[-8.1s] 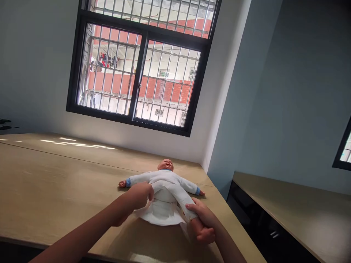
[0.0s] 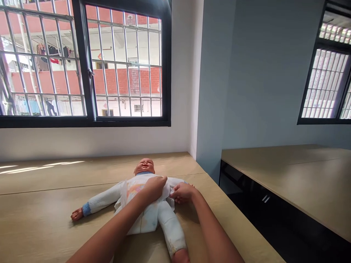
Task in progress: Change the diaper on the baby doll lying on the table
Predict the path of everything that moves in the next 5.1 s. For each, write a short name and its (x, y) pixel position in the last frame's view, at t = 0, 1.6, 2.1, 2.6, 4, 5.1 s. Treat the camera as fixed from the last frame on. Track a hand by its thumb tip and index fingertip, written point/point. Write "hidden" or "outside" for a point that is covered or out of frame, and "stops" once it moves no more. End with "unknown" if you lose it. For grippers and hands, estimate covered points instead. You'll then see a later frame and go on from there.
white patterned diaper: (143, 208) hidden (137, 212) (135, 210) stops

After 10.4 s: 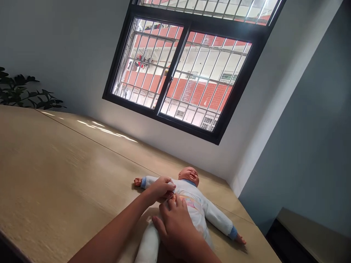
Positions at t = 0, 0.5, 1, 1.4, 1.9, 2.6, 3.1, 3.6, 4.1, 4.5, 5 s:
white patterned diaper: (193, 218) (194, 226) (194, 226) (187, 224) (187, 233) (189, 232) (188, 230) (194, 231) (199, 231) stops
right hand: (154, 217)/(159, 208) (148, 231)/(155, 219) (142, 234)/(149, 230) (207, 224)/(199, 219) (200, 227)/(191, 212) (211, 242)/(202, 221) (209, 232)/(203, 224) (214, 239)/(208, 225) (213, 226)/(208, 221) (210, 236)/(206, 222) (211, 236)/(206, 221)

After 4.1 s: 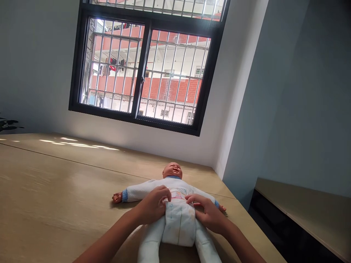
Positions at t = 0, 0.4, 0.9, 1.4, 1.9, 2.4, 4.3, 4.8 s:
left hand: (164, 206)/(170, 204) (164, 208)/(170, 205) (160, 204)/(167, 204) (163, 208)/(168, 206) (160, 204)/(167, 204) (162, 211)/(171, 210) (160, 205)/(169, 200) (167, 200)/(175, 196)
right hand: (191, 209)/(187, 207) (188, 220)/(186, 208) (189, 219)/(185, 207) (190, 222)/(186, 209) (188, 213)/(181, 211) (190, 217)/(185, 210) (187, 217)/(187, 224) (178, 196)/(187, 200)

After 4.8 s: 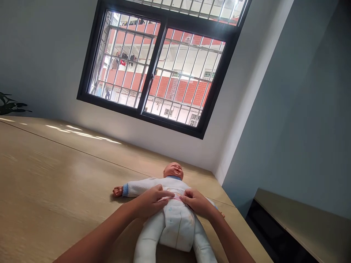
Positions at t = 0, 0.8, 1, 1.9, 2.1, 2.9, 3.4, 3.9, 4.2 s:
left hand: (168, 200)/(175, 197) (163, 204)/(171, 197) (164, 199)/(171, 197) (155, 196)/(159, 199) (153, 198)/(152, 201) (151, 204)/(147, 204) stops
right hand: (179, 198)/(187, 202) (191, 220)/(195, 213) unknown

